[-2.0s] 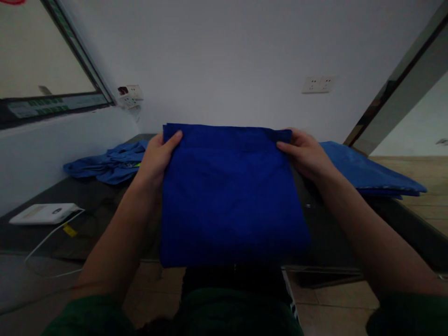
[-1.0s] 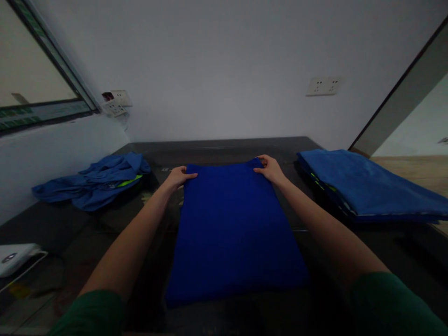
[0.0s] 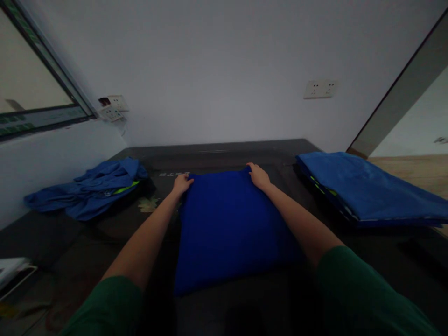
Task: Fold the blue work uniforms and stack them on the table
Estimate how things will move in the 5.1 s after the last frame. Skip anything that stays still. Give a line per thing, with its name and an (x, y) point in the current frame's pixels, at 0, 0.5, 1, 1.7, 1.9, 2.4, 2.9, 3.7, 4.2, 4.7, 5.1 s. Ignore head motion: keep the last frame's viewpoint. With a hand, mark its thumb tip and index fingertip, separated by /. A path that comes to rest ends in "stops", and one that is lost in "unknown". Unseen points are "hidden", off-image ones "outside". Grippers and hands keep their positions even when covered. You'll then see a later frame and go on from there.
left hand: (193, 178)/(191, 178) (219, 189)/(223, 181) (196, 196)/(196, 189) (188, 214)/(183, 201) (183, 219)/(175, 201) (186, 201)/(181, 189) (191, 180)/(190, 179) (189, 178)/(184, 174) (207, 183)/(206, 175) (219, 194)/(221, 186) unknown
right hand: (251, 172)/(247, 165) (233, 182)/(230, 175) (260, 183)/(258, 175) (270, 211)/(264, 201) (270, 211)/(262, 204) (267, 207)/(262, 198) (244, 171)/(245, 165) (243, 170)/(240, 164) (230, 180)/(228, 172) (236, 186)/(234, 179) (254, 209)/(250, 196)

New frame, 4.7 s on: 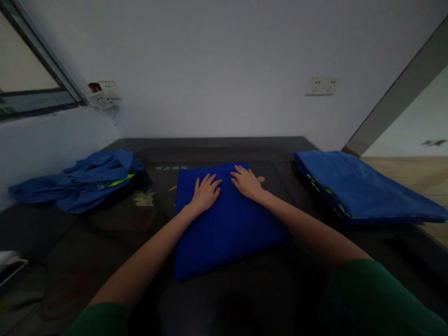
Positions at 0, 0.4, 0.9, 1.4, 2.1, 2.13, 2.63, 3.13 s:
folded dark blue uniform: (224, 215) (224, 215) (224, 215) (224, 215) (224, 215) (224, 214) (225, 214) (313, 179)
right hand: (234, 181)/(232, 174) (252, 204)/(248, 191) (239, 242)/(234, 220) (266, 237)/(258, 219) (263, 196)/(261, 189) (263, 196)/(259, 191) (269, 210)/(255, 190) (360, 175)/(347, 157)

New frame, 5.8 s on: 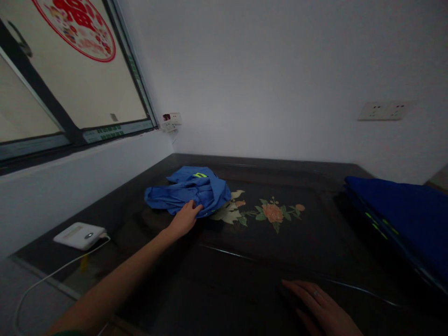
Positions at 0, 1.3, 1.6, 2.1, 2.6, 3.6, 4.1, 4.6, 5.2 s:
blue work shirt with neon stripes: (190, 191) (254, 252) (269, 231) (273, 255) (286, 236) (313, 147) (295, 249) (286, 267) (280, 274)
left hand: (193, 216)/(203, 209) (231, 195)/(235, 194) (211, 155)/(217, 148) (247, 174)/(251, 174) (260, 229)/(262, 224) (213, 148)/(214, 149) unknown
right hand: (299, 305)/(282, 282) (315, 247)/(308, 236) (364, 185)/(364, 178) (327, 197)/(321, 178) (332, 150)/(334, 156) unknown

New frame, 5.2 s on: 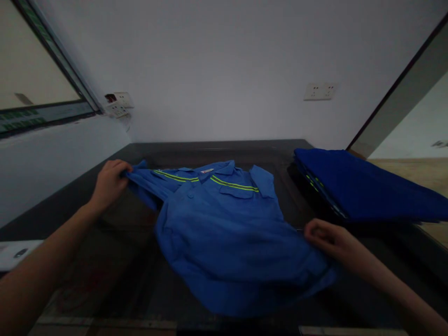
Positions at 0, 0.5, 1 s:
blue work shirt with neon stripes: (231, 229) (217, 223) (221, 218)
left hand: (129, 176)/(133, 175) (153, 226)/(154, 220) (180, 250)/(193, 205)
right hand: (302, 236)/(305, 240) (285, 272)/(274, 260) (269, 204)/(261, 202)

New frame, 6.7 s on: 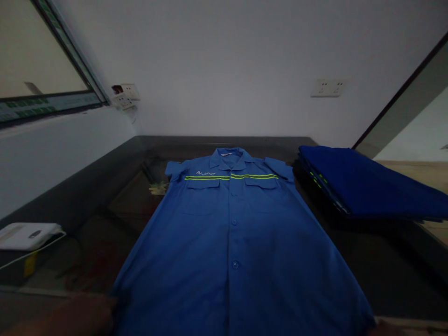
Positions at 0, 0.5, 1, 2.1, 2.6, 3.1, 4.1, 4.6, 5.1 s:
blue work shirt with neon stripes: hidden (233, 222) (233, 222) (228, 227) (227, 222) (224, 219) (230, 212) stops

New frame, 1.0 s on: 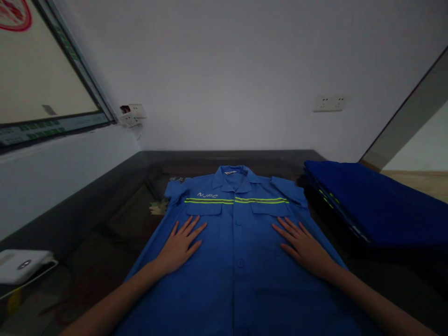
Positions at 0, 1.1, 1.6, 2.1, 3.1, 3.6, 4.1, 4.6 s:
blue work shirt with neon stripes: (237, 245) (231, 250) (230, 244) (227, 241) (234, 234) stops
left hand: (201, 241)/(207, 225) (138, 214)/(135, 206) (167, 190)/(162, 193) (148, 187)/(145, 190) (224, 173)/(226, 172) (232, 171)/(236, 167) (243, 170)/(245, 170) (241, 167)/(242, 166)
right hand: (279, 245)/(271, 226) (213, 188)/(211, 184) (219, 176)/(219, 169) (218, 172)/(216, 168) (250, 173)/(244, 177) (253, 167)/(245, 168) (245, 178)/(244, 177) (241, 178)/(241, 175)

